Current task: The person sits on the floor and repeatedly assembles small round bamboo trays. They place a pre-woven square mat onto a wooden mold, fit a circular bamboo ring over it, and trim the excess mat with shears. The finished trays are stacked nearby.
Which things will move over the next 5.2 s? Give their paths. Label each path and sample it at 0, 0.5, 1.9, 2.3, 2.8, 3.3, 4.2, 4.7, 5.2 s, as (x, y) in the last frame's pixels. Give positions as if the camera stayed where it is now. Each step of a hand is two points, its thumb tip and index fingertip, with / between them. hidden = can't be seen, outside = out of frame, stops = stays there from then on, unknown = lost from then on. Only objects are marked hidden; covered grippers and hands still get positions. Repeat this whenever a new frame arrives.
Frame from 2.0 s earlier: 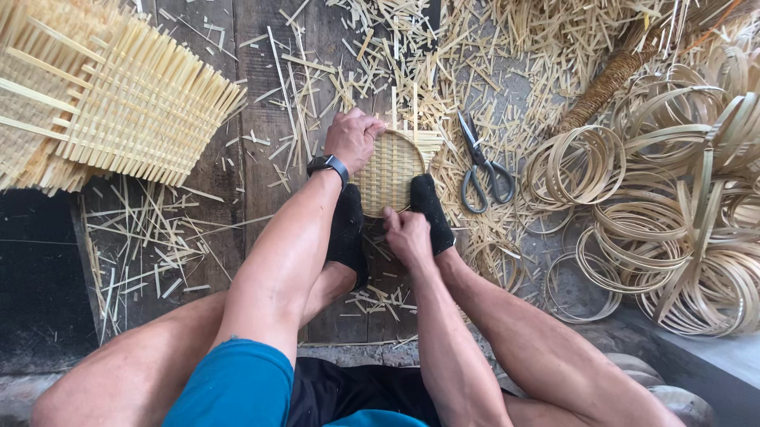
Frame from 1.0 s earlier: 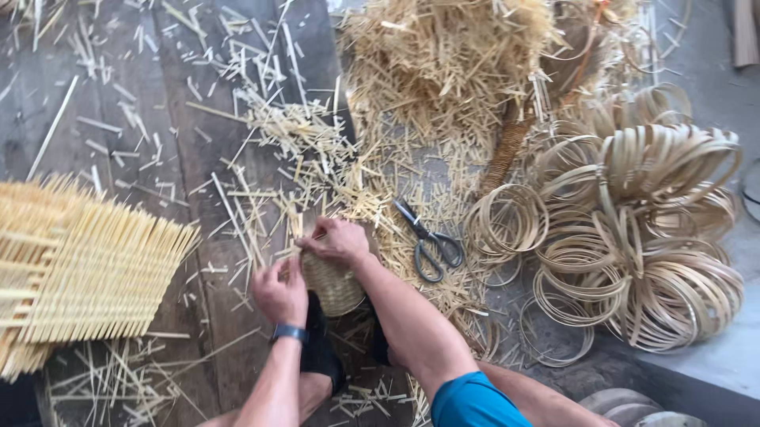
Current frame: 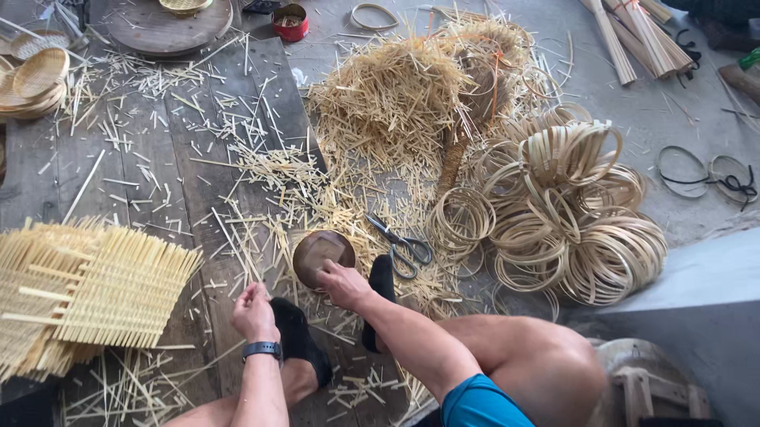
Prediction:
round dark wooden mold with block handle: (323, 259) (309, 303) (328, 278) (311, 283) (305, 283) (305, 285) (297, 286) stops
metal shears: (395, 241) (395, 241) (395, 241) (382, 277) (372, 294) (369, 288) (374, 282) (369, 287) (362, 282)
left hand: (259, 284)/(256, 283) (255, 338)/(252, 337) (333, 298)/(300, 280) (320, 314)/(304, 276) (333, 302)/(298, 277) (335, 307)/(306, 278) (329, 302)/(284, 285) (326, 308)/(290, 285) (318, 317)/(302, 283)
right hand: (323, 282)/(311, 273) (338, 296)/(330, 257) (356, 267)/(365, 254) (396, 299)/(400, 276) (369, 297)/(387, 280) (369, 291)/(385, 276) (376, 286)/(390, 271) (374, 287)/(386, 274) (370, 288)/(381, 268)

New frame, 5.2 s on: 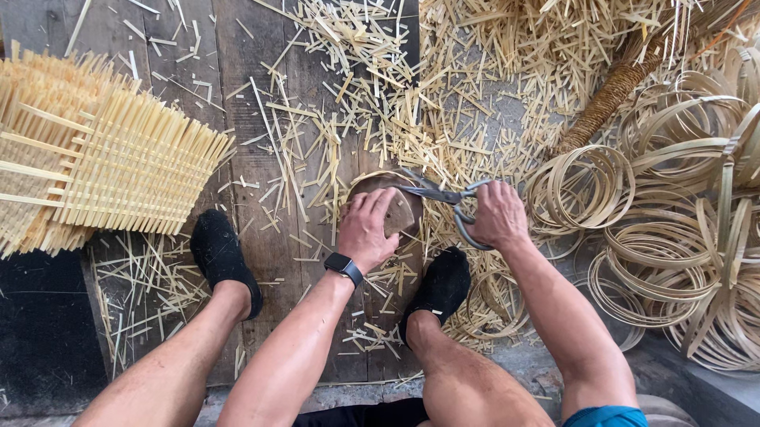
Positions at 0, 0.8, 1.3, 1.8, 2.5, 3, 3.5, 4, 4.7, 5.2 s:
round woven bamboo tray with ring rim: (384, 208) (376, 206) (376, 208) (375, 208) (379, 215) (395, 225) (396, 220) (395, 224) (384, 202) (390, 208)
round dark wooden mold with block handle: (385, 210) (376, 209) (376, 211) (374, 209) (390, 219) (390, 219) (401, 219) (399, 224) (386, 202) (399, 237)
metal shears: (452, 198) (444, 200) (443, 200) (452, 196) (475, 186) (482, 181) stops
left hand: (393, 234)/(388, 189) (392, 235)/(376, 188) (381, 240)/(377, 186) (384, 235)/(377, 187) (377, 208)/(362, 177) (386, 191)/(381, 189) (358, 201)/(355, 201) (364, 211)/(356, 210) (374, 234)/(375, 244) (376, 246)/(369, 231)
right hand: (460, 214)/(484, 195) (464, 206)/(476, 203) (460, 206)/(475, 202) (455, 209)/(480, 211) (473, 213)/(497, 204) (425, 209)/(426, 208) (429, 224)/(430, 222) (429, 221)/(429, 224) (411, 224)/(414, 230) (411, 226)/(421, 205)

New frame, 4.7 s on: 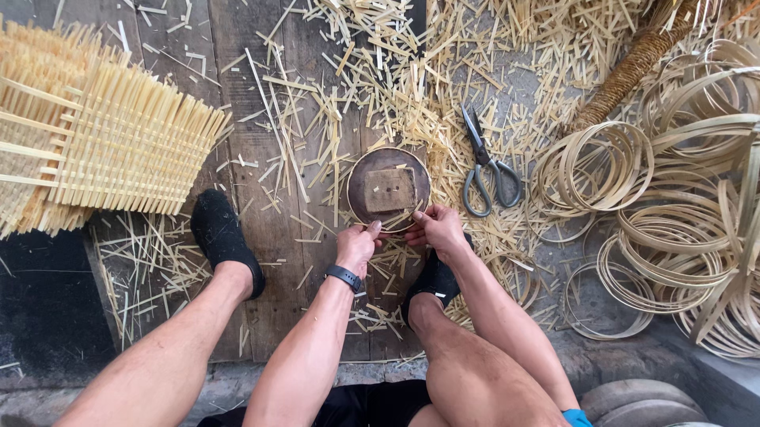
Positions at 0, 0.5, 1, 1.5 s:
round woven bamboo tray with ring rim: (388, 190) (391, 194) (388, 218) (377, 239)
round dark wooden mold with block handle: (388, 189) (395, 221) (375, 273) (444, 269)
left hand: (379, 223)/(380, 233) (378, 233)/(371, 218) (380, 206)/(387, 200) (343, 226)/(334, 221)
right hand: (416, 213)/(419, 220) (414, 214)/(425, 193) (396, 237)/(420, 203) (482, 240)/(476, 197)

